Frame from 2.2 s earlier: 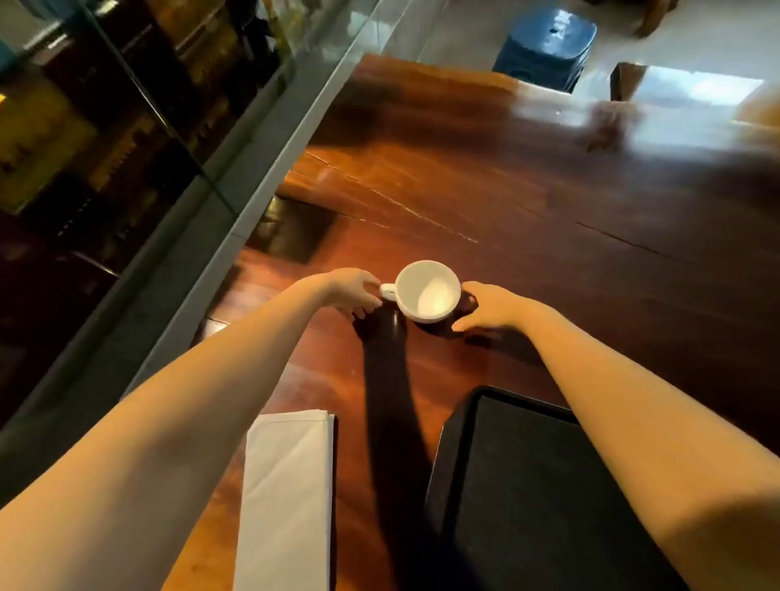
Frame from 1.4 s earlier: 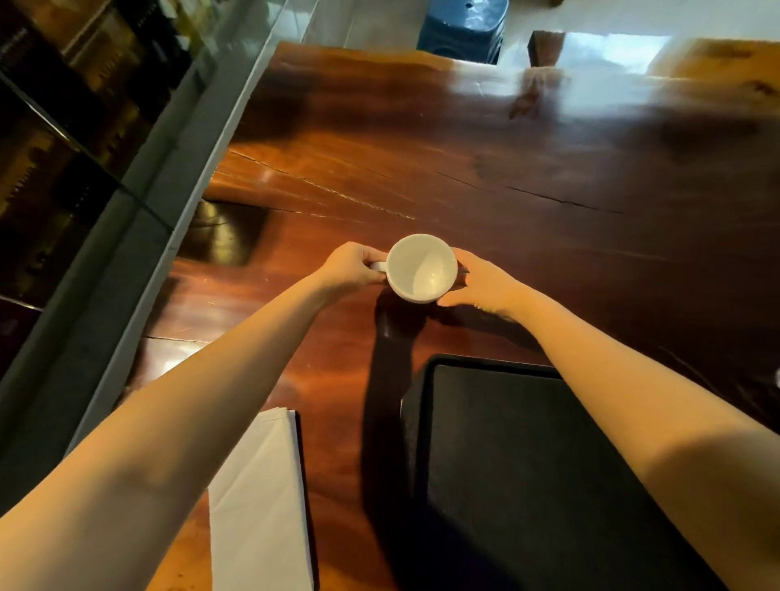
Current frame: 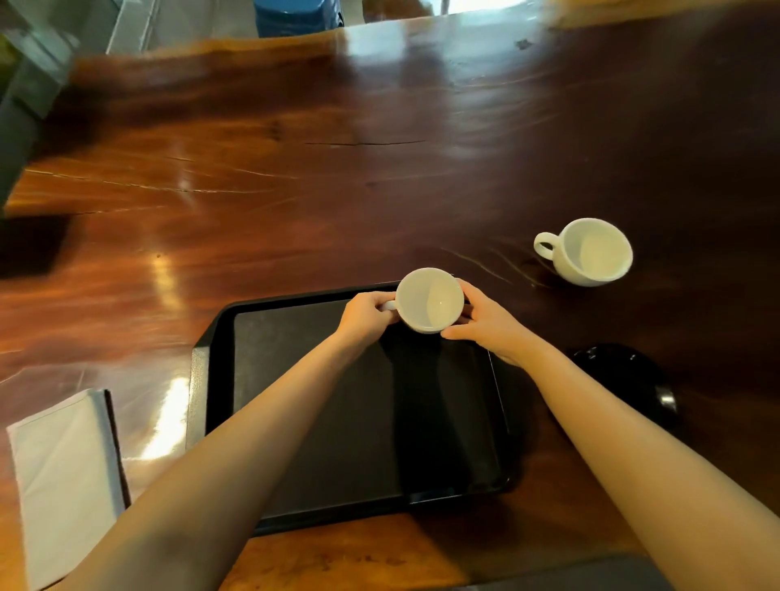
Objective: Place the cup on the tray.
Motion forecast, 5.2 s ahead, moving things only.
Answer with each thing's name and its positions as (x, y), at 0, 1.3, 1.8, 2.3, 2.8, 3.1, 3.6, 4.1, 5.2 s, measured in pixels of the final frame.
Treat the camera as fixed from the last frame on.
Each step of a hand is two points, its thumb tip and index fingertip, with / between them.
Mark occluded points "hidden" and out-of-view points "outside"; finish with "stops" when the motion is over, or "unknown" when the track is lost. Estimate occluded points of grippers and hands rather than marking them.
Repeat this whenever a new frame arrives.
large white cup: (591, 252) (591, 252) (592, 253) (589, 230) (491, 156) (326, 213) (265, 316) (278, 322) (273, 324)
left hand: (399, 312)/(404, 296) (535, 247)/(526, 251) (532, 253)/(540, 257) (535, 232)/(539, 236) (434, 171)/(441, 164) (282, 240)/(285, 227) (236, 343)/(238, 328) (237, 342)/(248, 329) (127, 375)/(132, 349)
right hand: (442, 335)/(442, 280) (675, 305)/(653, 277) (618, 291)/(608, 254) (609, 271)/(603, 225) (519, 207)/(512, 139) (360, 256)/(346, 187) (292, 352)/(280, 293) (300, 359)/(295, 300) (272, 360)/(277, 331)

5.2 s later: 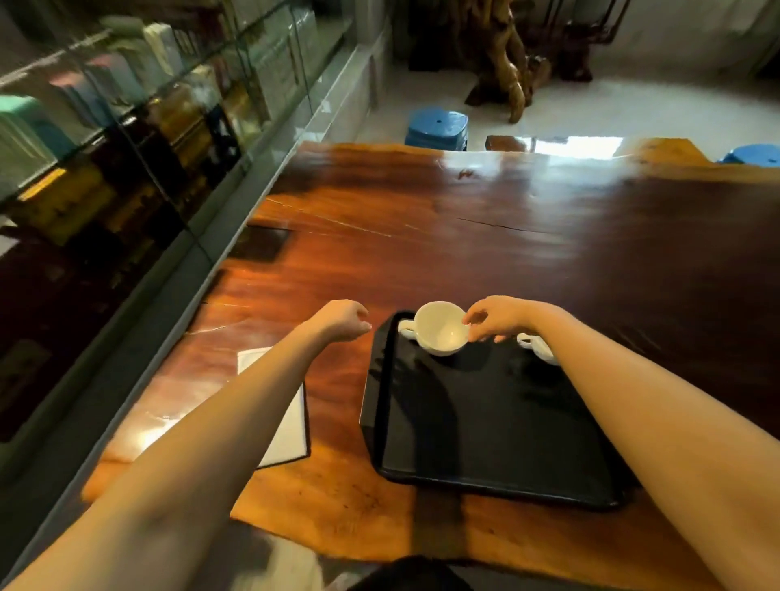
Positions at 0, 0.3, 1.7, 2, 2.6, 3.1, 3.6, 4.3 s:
black saucer: (720, 460) (720, 460) (720, 460) (720, 460) (729, 463) (730, 461) (654, 394) (444, 412)
left hand: (370, 323)/(364, 311) (311, 380)/(304, 366) (511, 392)/(508, 390) (648, 425)/(633, 421) (681, 435)/(677, 425) (676, 442)/(685, 416) (605, 394)/(601, 363) (407, 429)/(401, 411)
right hand: (466, 337)/(461, 323) (397, 373)/(393, 362) (596, 437)/(593, 423) (734, 496)/(724, 480) (772, 507)/(777, 495) (777, 512)/outside (710, 428)/(705, 384) (487, 421)/(476, 388)

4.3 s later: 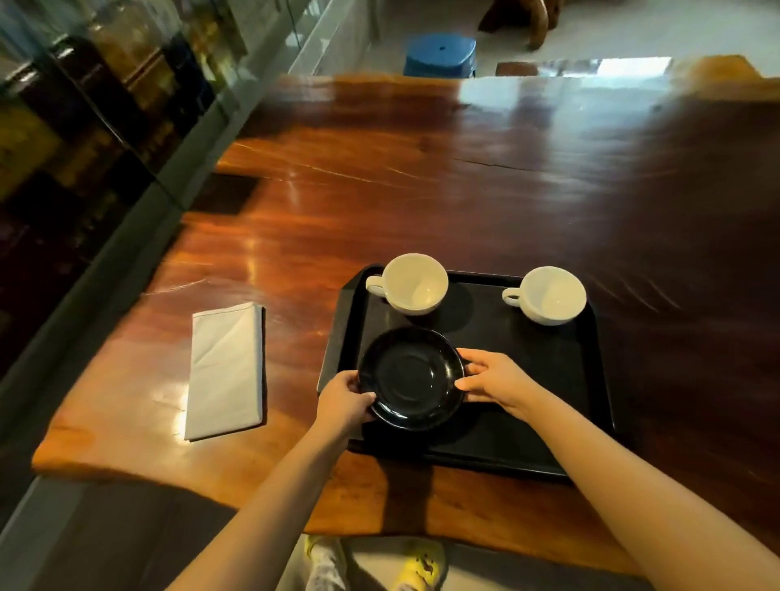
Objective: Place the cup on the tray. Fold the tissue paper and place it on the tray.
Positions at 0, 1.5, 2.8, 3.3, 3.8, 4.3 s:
white tissue paper: (225, 370) (225, 370) (225, 370) (221, 328) (194, 264) (211, 304)
left hand: (371, 396)/(366, 376) (208, 305)/(209, 308) (213, 365)/(201, 343) (233, 349)/(230, 330) (197, 239)/(210, 234) (198, 338)/(212, 324)
right hand: (459, 388)/(451, 351) (293, 310)/(304, 310) (225, 308)/(219, 286) (250, 294)/(264, 289) (215, 227)/(223, 229) (239, 327)/(235, 333)

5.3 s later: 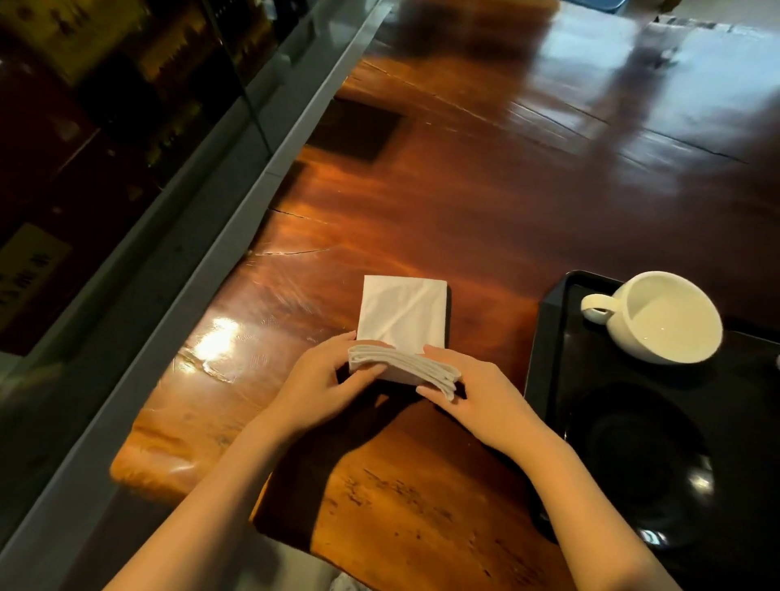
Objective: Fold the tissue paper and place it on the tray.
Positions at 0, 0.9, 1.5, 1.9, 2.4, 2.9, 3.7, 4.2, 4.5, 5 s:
white tissue paper: (403, 333) (410, 331) (411, 340) (409, 339) (418, 339) (417, 338) (421, 329) stops
left hand: (383, 362)/(401, 347) (384, 282)/(373, 304) (380, 282)/(375, 311) (374, 291)/(366, 313) (418, 306)/(416, 284) (422, 318)/(412, 285) (425, 317)/(414, 275) stops
right hand: (416, 385)/(413, 344) (450, 305)/(453, 314) (449, 299)/(450, 305) (443, 286)/(448, 305) (437, 286)/(440, 299) (467, 334)/(460, 339) (436, 357)/(446, 347) (432, 352)/(443, 347) (428, 349)/(440, 344) (439, 346)/(447, 374)

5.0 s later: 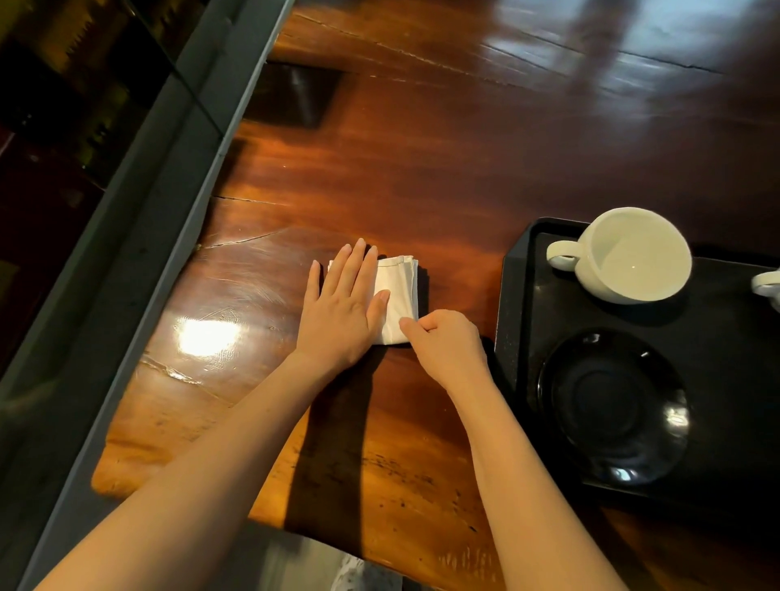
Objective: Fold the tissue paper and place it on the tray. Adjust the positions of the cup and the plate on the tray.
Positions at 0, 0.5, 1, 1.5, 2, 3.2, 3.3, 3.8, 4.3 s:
white tissue paper: (390, 300) (373, 290) (374, 301) (381, 305) (382, 294) (734, 423) outside outside outside
left hand: (383, 289)/(371, 246) (382, 290)/(371, 245) (362, 285)/(355, 242) (376, 338)/(375, 277) (366, 310)/(387, 278) (694, 358)/(676, 379) (750, 391)/(735, 413) outside outside/(743, 418)
right hand: (404, 316)/(414, 344) (372, 281)/(375, 241) (364, 323)/(385, 257) (381, 349)/(390, 264) (402, 341)/(393, 266) outside outside outside outside

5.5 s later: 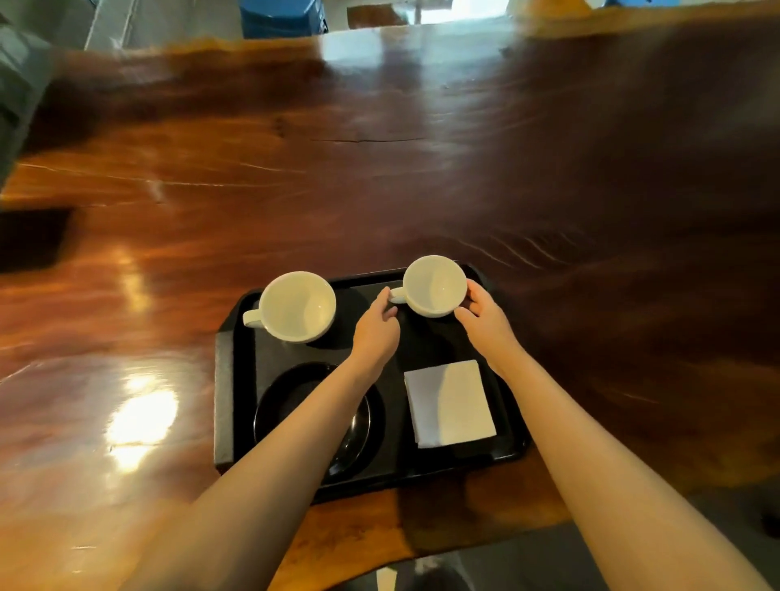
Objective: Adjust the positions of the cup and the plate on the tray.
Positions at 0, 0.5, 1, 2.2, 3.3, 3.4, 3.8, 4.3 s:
large white cup: (296, 307) (296, 307) (296, 307) (296, 307) (317, 304) (323, 302) (332, 299) (332, 299)
black saucer: (305, 414) (305, 414) (305, 414) (320, 415) (330, 407) stops
white tissue paper: (448, 403) (448, 403) (444, 398) (446, 392) (446, 392) (446, 392) (446, 392) (431, 393)
left hand: (390, 325)/(384, 289) (394, 342)/(369, 302) (420, 419)/(403, 376) (256, 420)/(263, 402) (259, 336)/(285, 321) (268, 331)/(293, 315) (281, 362)/(283, 327) (284, 388)/(296, 354)
right hand: (457, 309)/(463, 277) (454, 332)/(466, 293) (454, 421)/(465, 356) (367, 383)/(362, 365) (344, 345)/(340, 308) (352, 343)/(346, 308) (388, 363)/(389, 332) (423, 399)/(437, 357)

